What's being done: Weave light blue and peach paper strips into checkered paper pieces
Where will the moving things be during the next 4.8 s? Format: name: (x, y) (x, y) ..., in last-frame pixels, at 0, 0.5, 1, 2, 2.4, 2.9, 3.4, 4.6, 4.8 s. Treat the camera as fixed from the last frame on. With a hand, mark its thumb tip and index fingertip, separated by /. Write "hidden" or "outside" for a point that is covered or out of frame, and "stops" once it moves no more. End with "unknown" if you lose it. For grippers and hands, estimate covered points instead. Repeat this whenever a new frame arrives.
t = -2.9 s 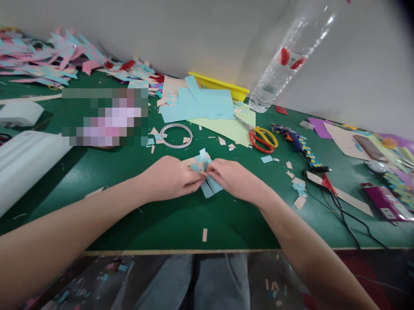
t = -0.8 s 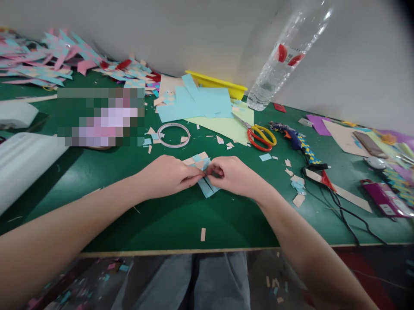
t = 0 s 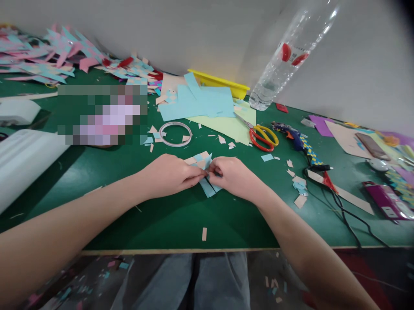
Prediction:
left hand: (200, 177)/(202, 177) (201, 176)/(199, 179) (200, 177)/(199, 179) (199, 177)/(197, 179) (200, 177)/(198, 178) (200, 179)/(198, 179) (199, 175)/(185, 179) stops
right hand: (213, 175)/(216, 178) (213, 174)/(212, 177) (213, 175)/(214, 178) (209, 175)/(211, 178) (211, 174)/(213, 177) (207, 169)/(205, 174) (203, 171)/(208, 174) (208, 172)/(211, 176) (209, 172)/(213, 176)

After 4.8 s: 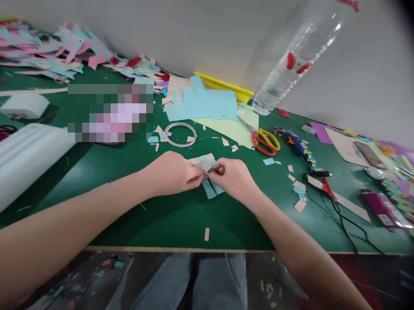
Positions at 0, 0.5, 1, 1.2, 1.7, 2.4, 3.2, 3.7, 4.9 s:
left hand: (203, 176)/(190, 178) (202, 175)/(190, 178) (204, 176)/(196, 176) (204, 176)/(198, 176) (206, 183)/(206, 184) (205, 183)/(210, 178) (204, 184)/(210, 179) (205, 184)/(209, 180) (207, 194)/(214, 189)
right hand: (212, 174)/(216, 178) (213, 171)/(218, 175) (237, 154)/(228, 148) (236, 154)/(228, 154) (218, 176)/(212, 177) (216, 169)/(212, 171) (215, 171)/(211, 171) (216, 172)/(209, 172) (222, 182)/(212, 185)

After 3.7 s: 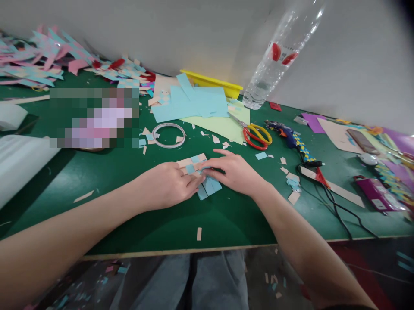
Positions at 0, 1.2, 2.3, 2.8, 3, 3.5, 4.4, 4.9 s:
left hand: (195, 184)/(200, 179) (198, 193)/(205, 187) (197, 184)/(190, 187) (197, 175)/(187, 175) (197, 179)/(199, 169) (193, 179)/(179, 167) (190, 182)/(169, 174) (190, 184)/(184, 184)
right hand: (205, 171)/(199, 172) (211, 181)/(202, 184) (208, 185)/(205, 186) (215, 163)/(215, 166) (214, 165)/(215, 170) (200, 175)/(195, 164) (196, 183)/(188, 167) (200, 183)/(188, 160)

